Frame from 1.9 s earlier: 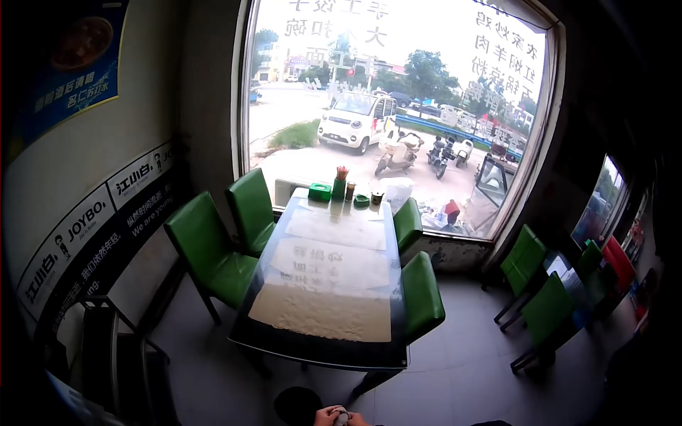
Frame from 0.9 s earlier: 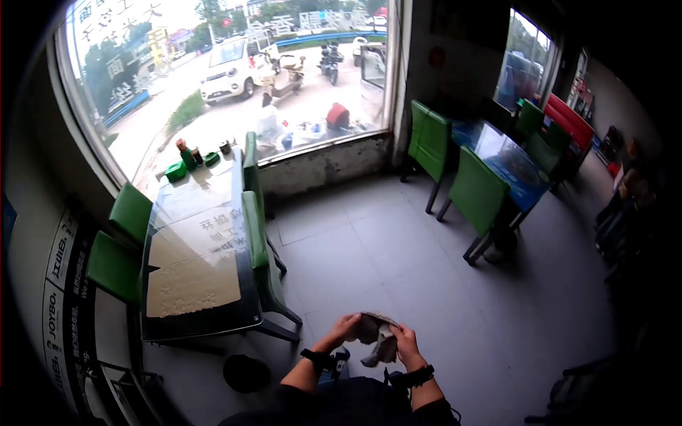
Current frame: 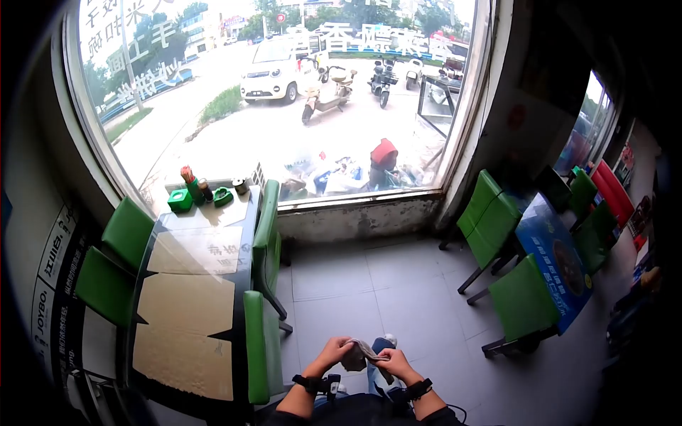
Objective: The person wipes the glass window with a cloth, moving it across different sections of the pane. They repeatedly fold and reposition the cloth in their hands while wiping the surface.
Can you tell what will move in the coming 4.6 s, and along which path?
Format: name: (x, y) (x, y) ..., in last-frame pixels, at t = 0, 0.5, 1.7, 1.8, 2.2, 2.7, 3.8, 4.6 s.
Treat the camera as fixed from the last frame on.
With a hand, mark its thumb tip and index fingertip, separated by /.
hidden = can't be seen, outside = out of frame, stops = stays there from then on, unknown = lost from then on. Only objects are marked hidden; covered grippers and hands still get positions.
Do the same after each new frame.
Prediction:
grey-brown cloth: (360, 353) (417, 262) (338, 81) (339, 81) (351, 34) (339, 111) (299, 95) (302, 104)
left hand: (354, 344)/(356, 345) (412, 250)/(410, 253) (333, 91)/(333, 84) (333, 92)/(334, 82) (347, 46)/(344, 36) (336, 116)/(332, 108) (297, 100)/(294, 92) (302, 112)/(298, 102)
right hand: (372, 360)/(377, 359) (422, 264)/(420, 264) (345, 82)/(342, 76) (347, 87)/(345, 79) (355, 50)/(358, 36) (345, 120)/(346, 110) (309, 109)/(311, 92) (312, 115)/(315, 103)

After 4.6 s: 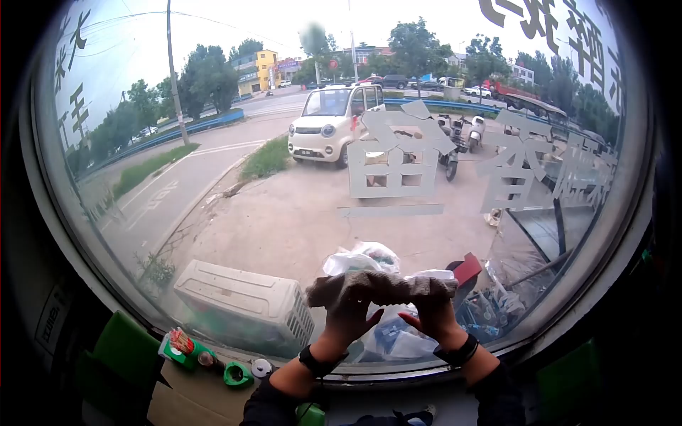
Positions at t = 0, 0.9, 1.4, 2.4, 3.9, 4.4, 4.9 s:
grey-brown cloth: (380, 289) (429, 262) (415, 266) (444, 195) (439, 172) (449, 162) (568, 206)
left hand: (380, 311)/(374, 287) (429, 289)/(426, 262) (404, 291)/(400, 267) (427, 235)/(437, 193) (410, 225)/(418, 192) (427, 190)/(413, 153) (571, 235)/(579, 210)
right hand: (400, 315)/(409, 286) (435, 289)/(448, 253) (418, 292)/(435, 270) (448, 235)/(466, 186) (437, 223)/(457, 173) (449, 215)/(477, 157) (569, 227)/(579, 211)

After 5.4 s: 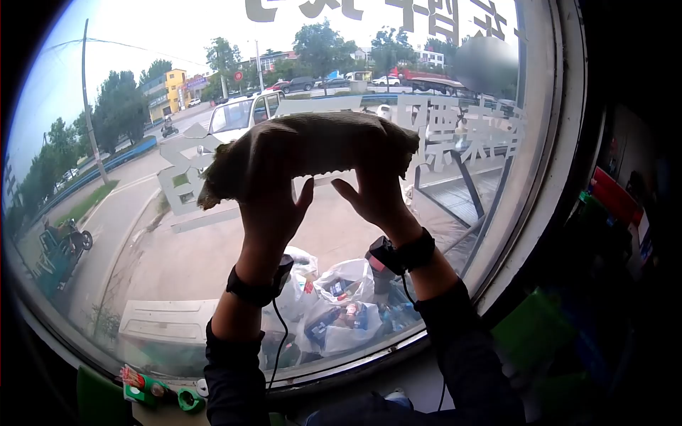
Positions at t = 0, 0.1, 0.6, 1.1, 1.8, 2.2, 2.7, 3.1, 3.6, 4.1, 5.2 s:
grey-brown cloth: (311, 146) (245, 164) (151, 233) (296, 153) (453, 168) (397, 170) (211, 250) (197, 266) (253, 194) (462, 138) (296, 214)
left hand: (306, 180)/(294, 152) (235, 201)/(218, 179) (146, 256)/(130, 240) (292, 195)/(282, 167) (465, 192)/(459, 167) (402, 200)/(394, 173) (202, 270)/(184, 254) (191, 279)/(168, 264) (229, 225)/(201, 201) (466, 166)/(466, 136) (270, 254)/(261, 233)
right hand: (333, 183)/(343, 145) (267, 205)/(270, 159) (162, 267)/(149, 226) (328, 191)/(335, 142) (473, 179)/(477, 159) (415, 187)/(429, 160) (227, 285)/(218, 252) (218, 301)/(198, 266) (275, 237)/(270, 185) (477, 159)/(487, 137) (307, 239)/(314, 207)

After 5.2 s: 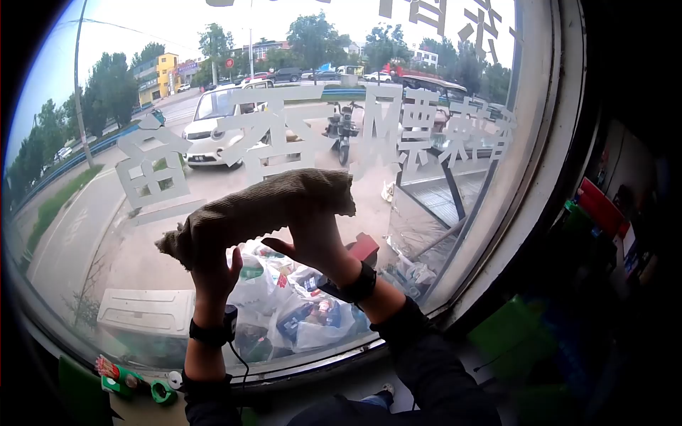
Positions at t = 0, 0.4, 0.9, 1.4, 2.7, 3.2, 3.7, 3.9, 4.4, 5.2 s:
grey-brown cloth: (258, 211) (205, 267) (276, 170) (451, 127) (256, 217) (192, 265) (222, 214) (299, 181) (461, 173) (385, 193)
left hand: (233, 251)/(224, 228) (185, 291)/(170, 274) (234, 210)/(213, 179) (432, 157)/(428, 123) (227, 253)/(203, 229) (182, 284)/(158, 266) (200, 249)/(171, 225) (274, 220)/(241, 187) (467, 196)/(464, 180) (377, 220)/(370, 194)
right hand: (267, 237)/(275, 204) (226, 295)/(213, 264) (298, 212)/(309, 158) (456, 156)/(473, 130) (267, 256)/(268, 211) (212, 298)/(196, 265) (242, 254)/(239, 207) (314, 222)/(318, 180) (465, 192)/(475, 174) (402, 211)/(408, 191)

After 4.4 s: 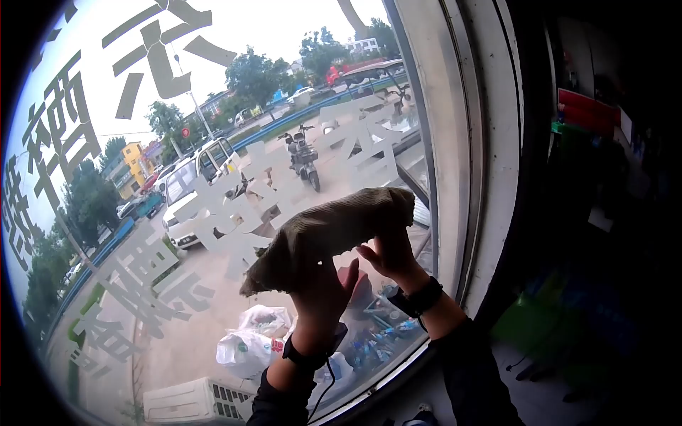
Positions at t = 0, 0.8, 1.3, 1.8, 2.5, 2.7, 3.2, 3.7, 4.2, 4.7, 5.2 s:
grey-brown cloth: (330, 228) (222, 311) (134, 385) (134, 383) (267, 262) (368, 248) (302, 286) (137, 374) (131, 373) (170, 323) (284, 264)
left hand: (349, 260)/(330, 243) (226, 340)/(202, 322) (139, 399)/(123, 389) (142, 398)/(131, 389) (285, 295)/(258, 268) (381, 275)/(365, 250) (301, 314)/(287, 297) (144, 392)/(128, 381) (141, 393)/(126, 378) (189, 345)/(170, 329) (303, 297)/(276, 272)
right hand: (355, 246)/(360, 213) (255, 319)/(245, 300) (150, 403)/(134, 387) (148, 397)/(134, 383) (308, 263)/(312, 231) (394, 254)/(398, 233) (339, 291)/(336, 264) (153, 393)/(138, 373) (146, 389)/(133, 370) (197, 344)/(186, 326) (324, 265)/(323, 231)

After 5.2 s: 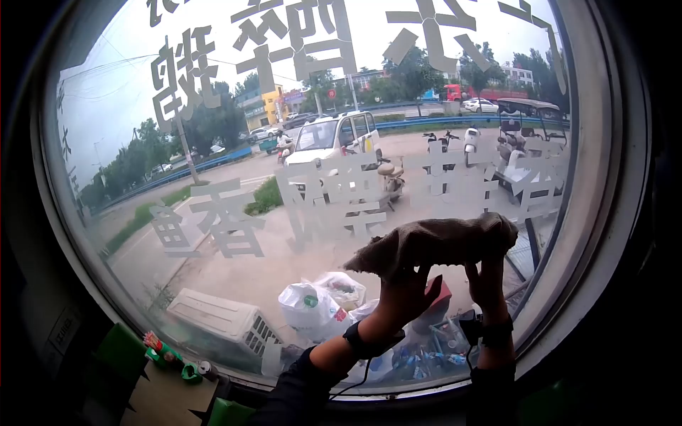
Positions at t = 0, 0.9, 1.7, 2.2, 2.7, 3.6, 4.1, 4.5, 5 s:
grey-brown cloth: (437, 243) (324, 297) (217, 249) (226, 257) (208, 194) (239, 221) (240, 215) (247, 216) (222, 234)
left hand: (438, 278)/(431, 246) (303, 315)/(301, 297) (216, 270)/(205, 244) (219, 283)/(212, 259) (205, 231)/(192, 210) (230, 224)/(220, 207) (225, 240)/(203, 212) (248, 252)/(222, 220) (233, 257)/(204, 225)
right hand: (464, 260)/(479, 231) (337, 316)/(346, 299) (241, 279)/(223, 249) (256, 274)/(239, 237) (256, 214)/(232, 187) (267, 228)/(248, 196) (293, 222)/(283, 179) (290, 223)/(281, 193) (244, 249)/(234, 220)

